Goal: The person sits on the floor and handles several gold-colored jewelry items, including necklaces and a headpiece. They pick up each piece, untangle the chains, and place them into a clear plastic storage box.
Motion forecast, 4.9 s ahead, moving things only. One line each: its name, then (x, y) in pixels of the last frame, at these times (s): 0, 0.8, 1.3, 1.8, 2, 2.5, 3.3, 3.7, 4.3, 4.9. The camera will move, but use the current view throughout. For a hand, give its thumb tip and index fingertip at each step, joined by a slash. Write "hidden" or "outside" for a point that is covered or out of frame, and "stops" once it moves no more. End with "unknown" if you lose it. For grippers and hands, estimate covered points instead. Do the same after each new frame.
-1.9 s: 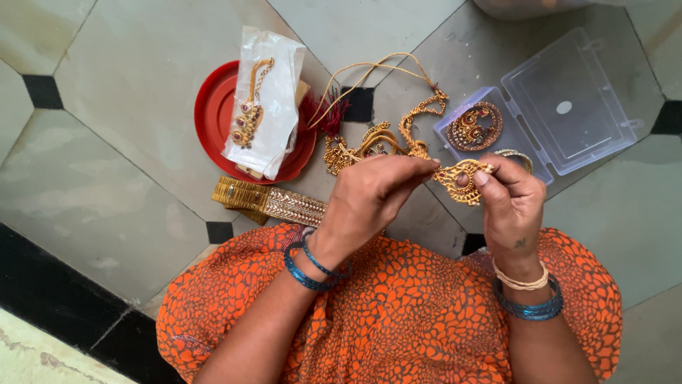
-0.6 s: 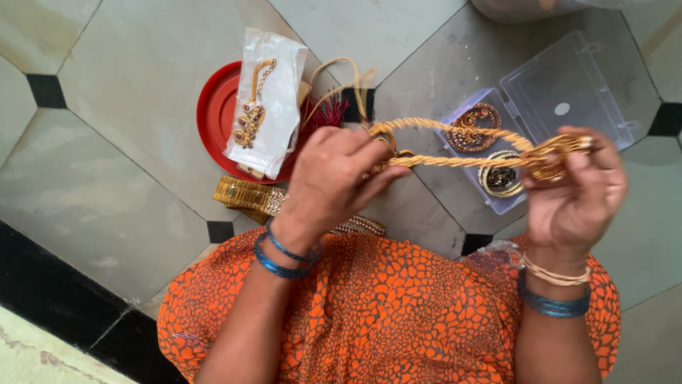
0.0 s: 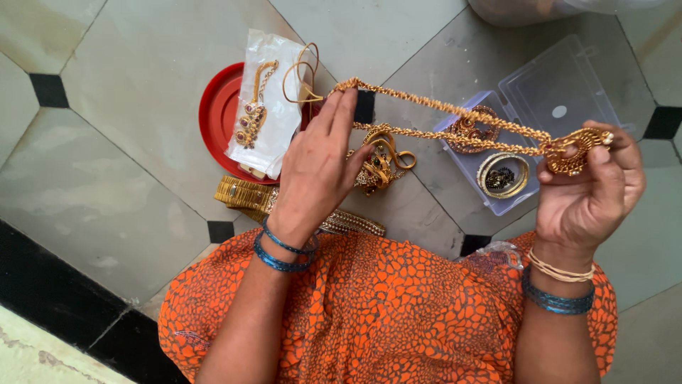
gold pendant necklace with cord: (453, 124) (409, 139) (417, 143) (418, 140) (420, 143) (423, 147) (424, 141) (425, 141) (423, 142) (417, 138)
left hand: (366, 150)/(348, 93) (402, 153)/(414, 151) (418, 169)/(426, 148) (420, 175)/(425, 150) (417, 178)/(423, 152) (425, 185)/(428, 160) (430, 179)/(439, 154) (428, 178)/(436, 149) (423, 170)/(429, 141) (417, 171)/(424, 141)
right hand: (600, 150)/(592, 145) (433, 192)/(426, 182) (446, 184)/(445, 162) (438, 178)/(442, 160) (438, 181)/(439, 166) (442, 176)/(450, 168) (444, 187)/(446, 176) (459, 179)/(470, 154) (470, 172)/(465, 147) (455, 182)/(456, 176)

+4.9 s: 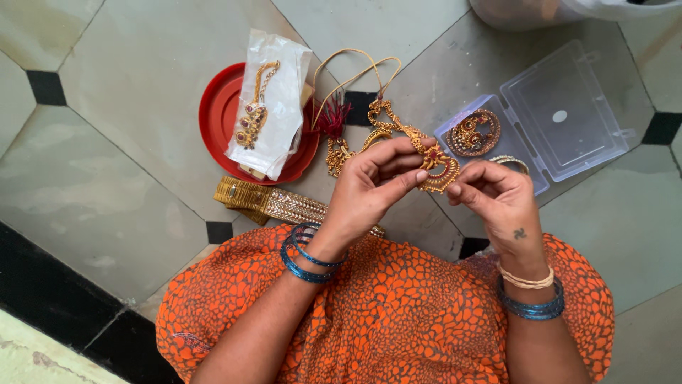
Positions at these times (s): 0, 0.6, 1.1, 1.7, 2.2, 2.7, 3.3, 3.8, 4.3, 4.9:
gold pendant necklace with cord: (419, 142) (424, 144) (423, 143) (421, 144) (432, 143) (423, 165) (412, 155) (418, 159) (414, 158) (400, 147)
left hand: (419, 174)/(427, 145) (421, 179)/(439, 152) (420, 174)/(430, 140) (417, 169)/(424, 140) (430, 179)/(433, 151) (399, 145)/(441, 146) (397, 144)/(405, 106) (404, 153)/(409, 126) (392, 140)/(394, 120) (331, 109)/(337, 87)
right hand: (456, 186)/(457, 180) (456, 179)/(461, 164) (457, 189)/(430, 169) (468, 180)/(447, 156) (452, 181)/(453, 159) (459, 193)/(450, 186) (473, 192)/(470, 182) (460, 187)/(455, 177) (456, 184)/(450, 169) (465, 191)/(464, 172)

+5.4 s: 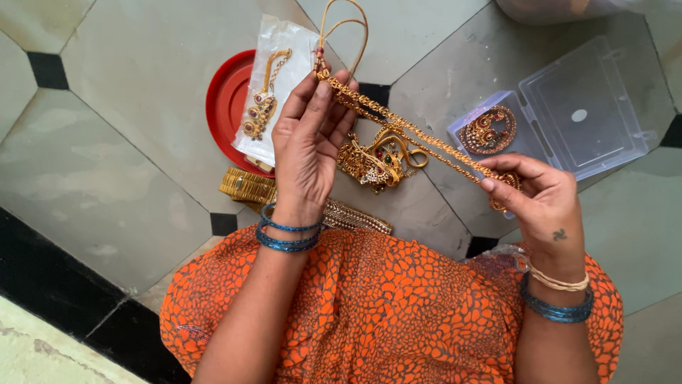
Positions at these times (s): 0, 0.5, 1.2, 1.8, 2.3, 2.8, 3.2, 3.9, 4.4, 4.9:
gold pendant necklace with cord: (410, 132) (422, 127) (456, 127) (491, 124) (464, 156) (459, 154) (462, 161) (451, 206) (457, 188) (470, 164)
left hand: (320, 91)/(323, 72) (314, 87)/(312, 75) (243, 72)/(256, 64) (270, 70)/(252, 47) (467, 185)/(486, 160) (444, 180)/(453, 140) (436, 172)/(441, 153) (459, 234)/(470, 197) (453, 199)/(435, 177) (418, 170)/(397, 148)
right hand: (486, 182)/(484, 162) (516, 175)/(514, 154) (581, 161)/(573, 154) (576, 170)/(561, 160) (494, 200)/(487, 169) (492, 195)/(490, 173) (505, 191)/(501, 175) (486, 216)/(486, 196) (508, 186)/(529, 164) (584, 166)/(606, 163)

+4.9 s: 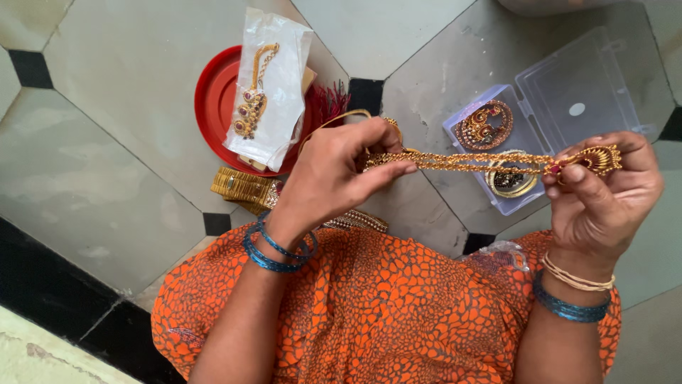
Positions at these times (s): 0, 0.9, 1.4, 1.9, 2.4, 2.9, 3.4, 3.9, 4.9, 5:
gold pendant necklace with cord: (464, 162) (476, 137) (479, 133) (474, 128) (469, 123) (458, 122) (402, 159) (368, 139) (413, 132) (415, 134)
left hand: (412, 169)/(391, 147) (357, 134)/(359, 130) (350, 135)/(358, 133) (338, 131)/(358, 117) (339, 118)/(338, 106) (312, 84)/(307, 75) (281, 74)/(292, 73) (281, 76)/(297, 71) (428, 168)/(435, 159) (427, 166)/(435, 152)
right hand: (576, 163)/(597, 159) (611, 144)/(629, 143) (625, 135)/(636, 135) (620, 137)/(633, 132) (610, 139)/(624, 150) (597, 167)/(619, 174) (501, 243)/(509, 237) (458, 221)/(448, 219) (462, 205)/(451, 192) (471, 204)/(456, 185)

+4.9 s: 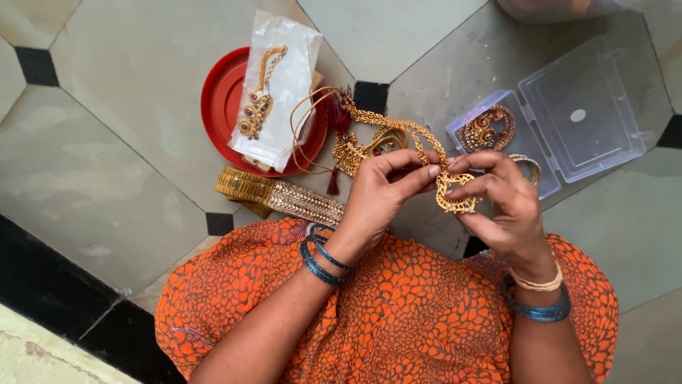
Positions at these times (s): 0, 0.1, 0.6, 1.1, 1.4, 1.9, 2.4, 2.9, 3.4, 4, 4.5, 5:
gold pendant necklace with cord: (416, 133) (418, 135) (424, 139) (431, 144) (431, 145) (430, 144) (426, 149) (417, 156) (417, 156) (414, 158) (412, 157) (415, 151)
left hand: (431, 169)/(438, 160) (429, 168)/(438, 154) (450, 161)/(460, 134) (437, 167)/(448, 151) (424, 161)/(441, 144) (419, 155)/(434, 124) (410, 146)/(438, 122) (408, 140)/(440, 118) (400, 129)/(434, 115) (377, 115)/(408, 97) (351, 99)/(392, 92) (347, 102)/(391, 83)
right hand: (464, 207)/(454, 194) (473, 206)/(459, 187) (462, 182)/(465, 160) (467, 183)/(473, 164) (469, 187)/(471, 166) (461, 197)/(454, 180) (445, 223)/(443, 218) (441, 225)/(442, 206) (452, 211)/(437, 204) (465, 209)/(450, 205) (472, 203)/(455, 196) (486, 196)/(471, 184)

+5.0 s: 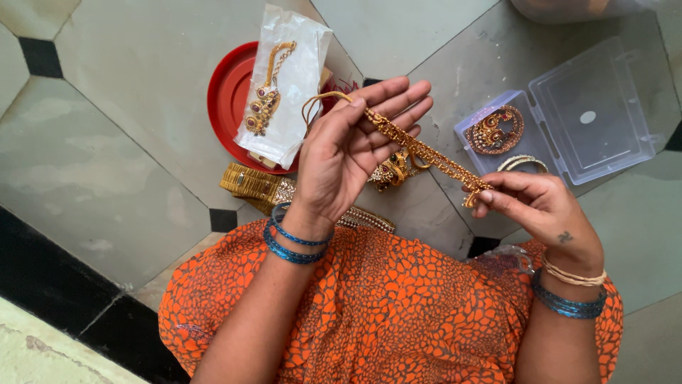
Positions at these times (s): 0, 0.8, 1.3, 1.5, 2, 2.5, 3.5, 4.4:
gold pendant necklace with cord: (421, 149) (414, 156) (465, 152) (472, 147) (442, 170) (478, 204) (451, 206) (631, 178)
left hand: (356, 98)/(400, 81) (305, 80)/(345, 63) (356, 92)/(384, 94) (391, 115)/(421, 117) (358, 83)/(384, 76) (444, 213)/(485, 176) (467, 221)/(440, 200) (531, 147)/(553, 137)
right hand: (491, 196)/(476, 184) (502, 202)/(479, 190) (567, 203)/(559, 177) (564, 197)/(556, 169) (510, 242)/(498, 223) (497, 243)/(488, 211) (469, 226)/(457, 192) (638, 191)/(626, 182)

